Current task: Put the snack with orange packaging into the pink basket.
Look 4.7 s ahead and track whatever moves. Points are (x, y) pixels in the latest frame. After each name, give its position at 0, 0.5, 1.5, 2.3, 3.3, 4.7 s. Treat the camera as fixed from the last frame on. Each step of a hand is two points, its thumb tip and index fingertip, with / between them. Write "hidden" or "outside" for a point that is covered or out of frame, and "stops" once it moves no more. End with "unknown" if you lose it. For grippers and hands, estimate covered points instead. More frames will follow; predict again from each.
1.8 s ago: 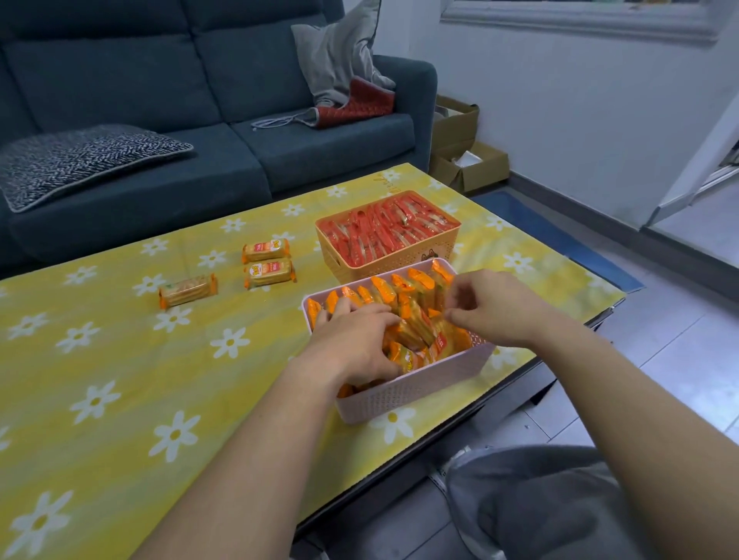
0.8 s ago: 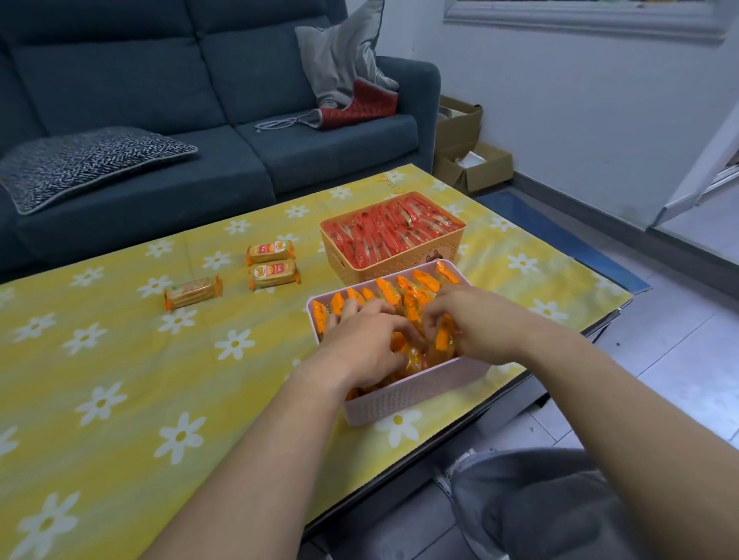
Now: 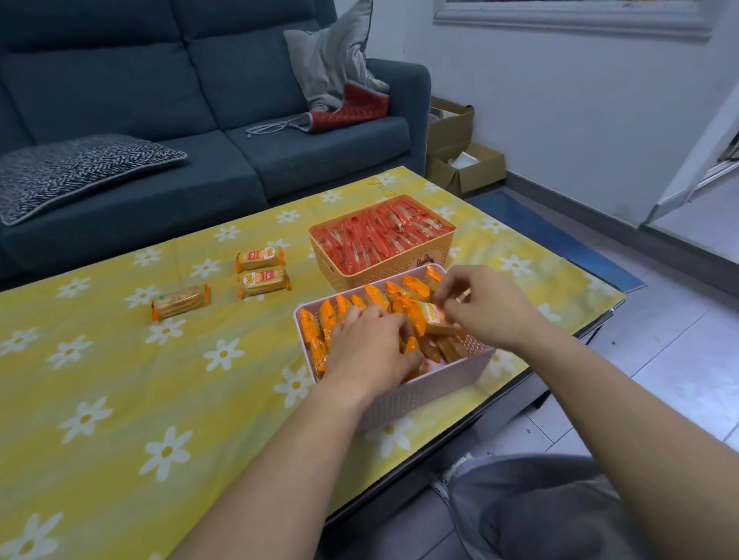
orange snack packet: (181, 301) (181, 301) (181, 301) (181, 301) (181, 301) (220, 267)
orange snack packet: (263, 281) (263, 281) (263, 281) (263, 281) (263, 281) (255, 260)
orange snack packet: (260, 259) (260, 259) (260, 259) (260, 259) (260, 259) (238, 244)
left hand: (427, 349)/(411, 333) (431, 360)/(417, 316) (417, 318)/(409, 305) (421, 313)/(426, 297) (421, 320)/(426, 303) (225, 255)/(230, 269)
right hand: (450, 306)/(438, 304) (451, 293)/(454, 282) (446, 305)/(449, 287) (442, 329)/(438, 322) (438, 310)/(425, 279) (237, 259)/(254, 249)

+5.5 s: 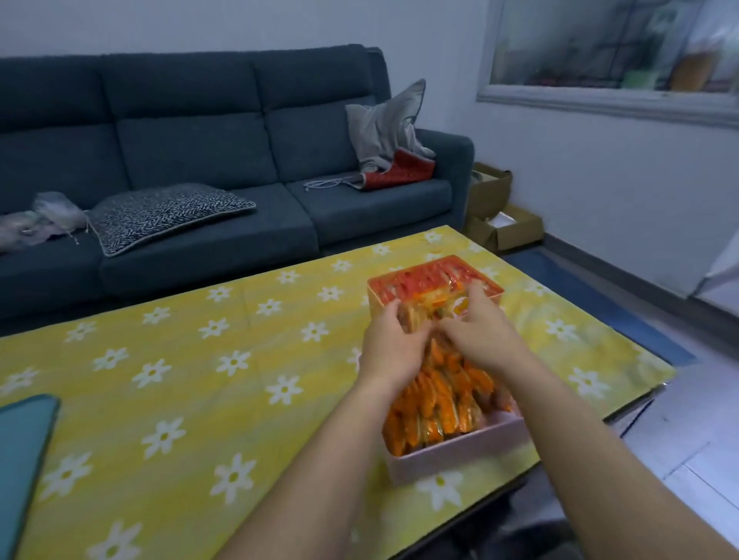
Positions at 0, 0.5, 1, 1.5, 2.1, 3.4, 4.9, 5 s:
orange snack packet: (412, 315) (418, 348) (429, 355) (415, 357) (399, 360) (455, 348) hidden hidden
orange snack packet: (453, 308) (442, 357) (450, 362) (446, 366) (499, 343) hidden hidden hidden
orange snack packet: (436, 300) (457, 349) (513, 375) (497, 404) (502, 401) hidden hidden hidden
left hand: (433, 317)/(412, 304) (436, 360)/(393, 330) (439, 345)/(442, 340) (454, 390)/(448, 340) (516, 365)/(483, 292) (474, 363)/(440, 327) (496, 371)/(502, 373) (495, 373)/(503, 376)
right hand: (441, 323)/(451, 300) (437, 392)/(442, 327) (499, 341)/(506, 321) (488, 390)/(487, 386) (499, 342)/(492, 324) (514, 353)/(503, 348) (537, 373)/(528, 378) (539, 376)/(527, 379)

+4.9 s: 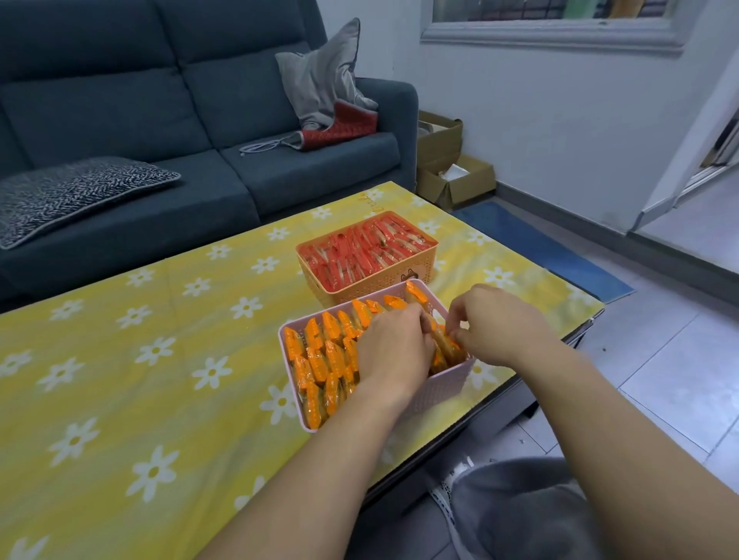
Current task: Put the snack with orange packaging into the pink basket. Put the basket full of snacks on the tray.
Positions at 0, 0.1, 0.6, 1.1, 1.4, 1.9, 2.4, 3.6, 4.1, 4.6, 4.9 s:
pink plastic basket: (372, 360) (372, 360) (376, 371) (223, 417) outside outside outside outside stops
orange basket of red snack packets: (367, 256) (367, 256) (367, 256) (367, 256) (367, 256) hidden hidden (365, 264) (364, 269) (259, 293) (27, 421)
left hand: (421, 328)/(427, 329) (421, 330)/(428, 333) (318, 339)/(300, 356) (136, 424)/(144, 430) outside outside outside (320, 272)/(300, 267) (313, 274)/(324, 278) (168, 289)/(187, 303) outside
right hand: (462, 325)/(454, 332) (465, 328)/(453, 332) (442, 329)/(448, 317) (318, 344)/(328, 331) (50, 415)/(51, 438) outside outside (396, 240)/(417, 230) (401, 233)/(405, 245) (317, 243)/(324, 262) (114, 334)/(133, 353)

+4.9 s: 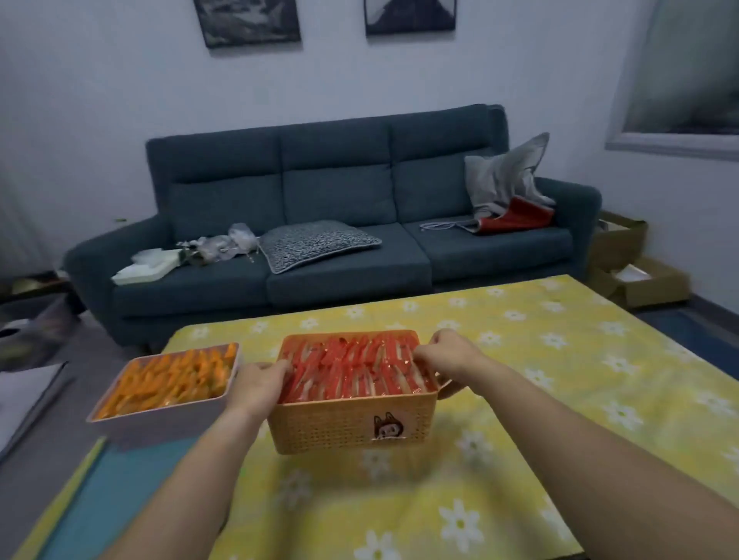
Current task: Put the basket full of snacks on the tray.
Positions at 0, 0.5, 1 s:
orange basket of red snack packets: (353, 389) (124, 498) (140, 474)
left hand: (291, 363)/(295, 383) (51, 480)/(46, 506) (75, 431)/(76, 447)
right hand: (415, 352)/(424, 367) (212, 452)/(216, 461) (210, 409)/(234, 397)

